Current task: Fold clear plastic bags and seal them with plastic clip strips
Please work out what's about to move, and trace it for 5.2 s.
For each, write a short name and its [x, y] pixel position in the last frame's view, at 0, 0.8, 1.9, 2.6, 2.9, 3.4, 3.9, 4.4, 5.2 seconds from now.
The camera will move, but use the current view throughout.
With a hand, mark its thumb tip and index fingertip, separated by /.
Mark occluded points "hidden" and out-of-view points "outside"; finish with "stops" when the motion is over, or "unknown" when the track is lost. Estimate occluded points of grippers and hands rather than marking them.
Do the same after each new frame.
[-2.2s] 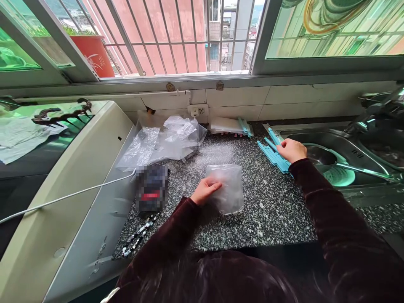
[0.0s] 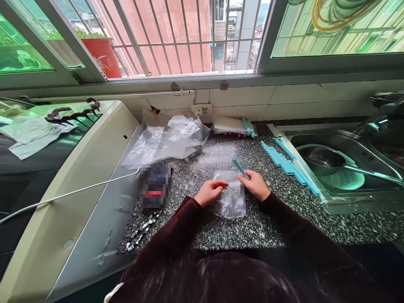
small folded clear plastic bag: [230, 195] [222, 191] [221, 193] [222, 194] [222, 193] [222, 194] [221, 193] [220, 190] [217, 187]
turquoise plastic clip strip: [241, 169] [227, 179] [225, 178] [224, 178] [224, 178] [225, 177] [226, 178] [231, 174] [249, 167]
left hand: [223, 188]/[228, 187] [218, 174]/[219, 182] [212, 169]/[217, 181] [211, 169]/[217, 181] [211, 169]/[218, 182] [211, 168]/[217, 181] [211, 168]/[217, 181] [210, 167]/[215, 179] [204, 165]/[211, 176]
right hand: [238, 176]/[240, 179] [233, 182]/[230, 179] [235, 181]/[232, 178] [236, 181]/[233, 179] [236, 181]/[233, 178] [236, 181]/[232, 179] [236, 180]/[233, 178] [243, 177]/[241, 174] [257, 166]/[253, 163]

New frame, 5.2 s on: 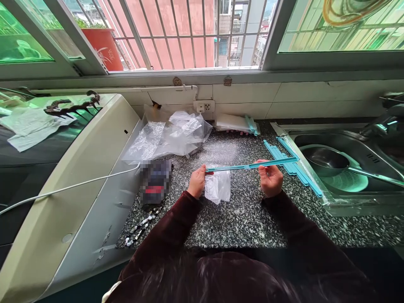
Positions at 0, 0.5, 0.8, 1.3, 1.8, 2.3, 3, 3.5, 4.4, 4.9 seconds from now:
turquoise plastic clip strip: [251, 166] [250, 165] [249, 169] [250, 170] [263, 164] [250, 173] [248, 174] [245, 174] [242, 176] [238, 173]
left hand: [206, 163]/[212, 174] [205, 161]/[211, 173] [206, 163]/[212, 174] [207, 163]/[212, 175] [210, 166]/[211, 172] [218, 174]/[217, 177] [220, 177]/[221, 173] [216, 171]/[201, 160] [217, 172]/[218, 175] [214, 170]/[214, 170]
right hand: [260, 166]/[256, 162] [260, 162]/[256, 162] [247, 169]/[249, 164] [244, 173]/[245, 169] [252, 163]/[257, 162] [239, 174]/[242, 172] [238, 175]/[241, 174] [239, 175]/[241, 174] [236, 177]/[238, 178] [238, 176]/[240, 173]

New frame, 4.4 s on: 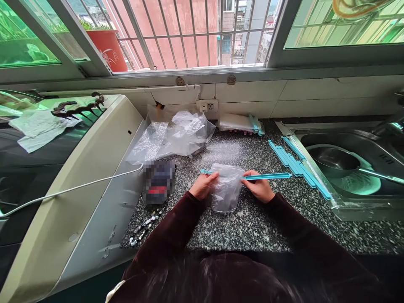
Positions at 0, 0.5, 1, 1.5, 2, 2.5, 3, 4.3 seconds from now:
small folded clear plastic bag: [226, 188] [224, 187] [225, 186] [226, 188] [229, 192] stops
turquoise plastic clip strip: [246, 177] [242, 174] [242, 174] [243, 176] [239, 176] [228, 178] [225, 178] [229, 177]
left hand: [221, 173]/[221, 175] [217, 171]/[218, 171] [219, 171]/[220, 173] [220, 173]/[221, 174] [224, 177]/[224, 179] [228, 181]/[226, 185] [231, 184]/[229, 181] [223, 176]/[218, 179]

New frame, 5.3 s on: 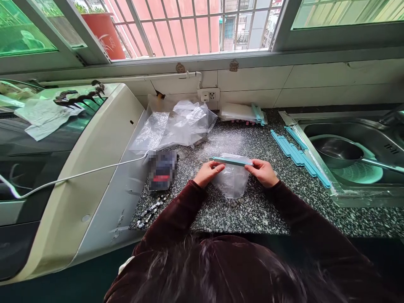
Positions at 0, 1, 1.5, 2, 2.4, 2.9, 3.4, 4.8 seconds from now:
small folded clear plastic bag: [232, 177] [227, 170] [229, 160] [244, 117] [240, 112] stops
turquoise plastic clip strip: [232, 162] [224, 157] [231, 148] [252, 110] [249, 110] stops
large clear plastic bag: [150, 131] [150, 131] [150, 131] [150, 131] [150, 131] [150, 131] [155, 133] [258, 188]
left hand: [226, 167]/[224, 168] [217, 160]/[212, 158] [228, 144]/[227, 148] [237, 115]/[236, 115] [235, 110]/[229, 105] [210, 114]/[211, 114] [145, 135]/[144, 131] [236, 165]/[243, 159]
right hand: [243, 166]/[246, 168] [236, 172]/[240, 175] [248, 156]/[246, 155] [258, 120]/[260, 121] [251, 117]/[253, 120] [241, 115]/[243, 118] [152, 131]/[155, 132] [277, 186]/[274, 189]

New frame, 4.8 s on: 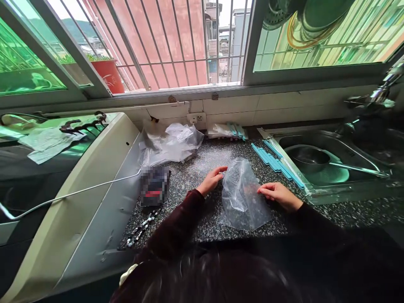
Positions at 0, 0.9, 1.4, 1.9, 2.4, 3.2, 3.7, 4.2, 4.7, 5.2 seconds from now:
large clear plastic bag: [244, 194] [229, 181] [216, 173] [215, 173] [227, 189] [230, 186] [223, 167] [228, 160] [228, 172] [237, 168]
left hand: [223, 175]/[229, 169] [202, 172]/[200, 175] [191, 170]/[190, 174] [190, 171]/[189, 174] [200, 198]/[200, 199] [211, 161]/[205, 165] [201, 146]/[200, 148] [220, 146]/[220, 152] [220, 164]/[217, 167] [228, 159]/[225, 157]
right hand: [258, 190]/[257, 194] [252, 170]/[252, 173] [235, 197]/[230, 196] [242, 197]/[238, 198] [259, 199]/[256, 196] [243, 163]/[243, 165] [251, 151]/[253, 153] [236, 149]/[235, 144] [235, 158]/[236, 162] [243, 149]/[243, 153]

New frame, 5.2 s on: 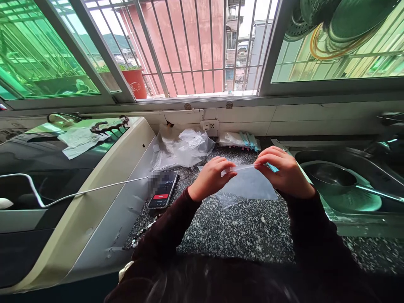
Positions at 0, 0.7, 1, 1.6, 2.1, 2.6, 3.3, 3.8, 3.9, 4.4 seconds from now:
large clear plastic bag: [247, 183] [243, 180] [242, 180] [240, 178] [237, 179] [234, 184] [234, 186] [236, 181] [236, 181] [233, 182]
left hand: [238, 173]/[235, 170] [231, 171]/[228, 176] [231, 172]/[228, 177] [232, 173]/[229, 176] [228, 172]/[225, 176] [229, 172]/[226, 177] [229, 173]/[226, 178] [225, 173]/[221, 173] [223, 171]/[220, 173] [222, 169]/[219, 172]
right hand: [256, 165]/[255, 169] [254, 164]/[255, 167] [250, 167]/[251, 171] [246, 168]/[248, 171] [245, 168]/[247, 169] [245, 168]/[247, 173] [242, 171]/[243, 175] [248, 165]/[249, 171] [248, 166]/[249, 171] [244, 168]/[247, 172]

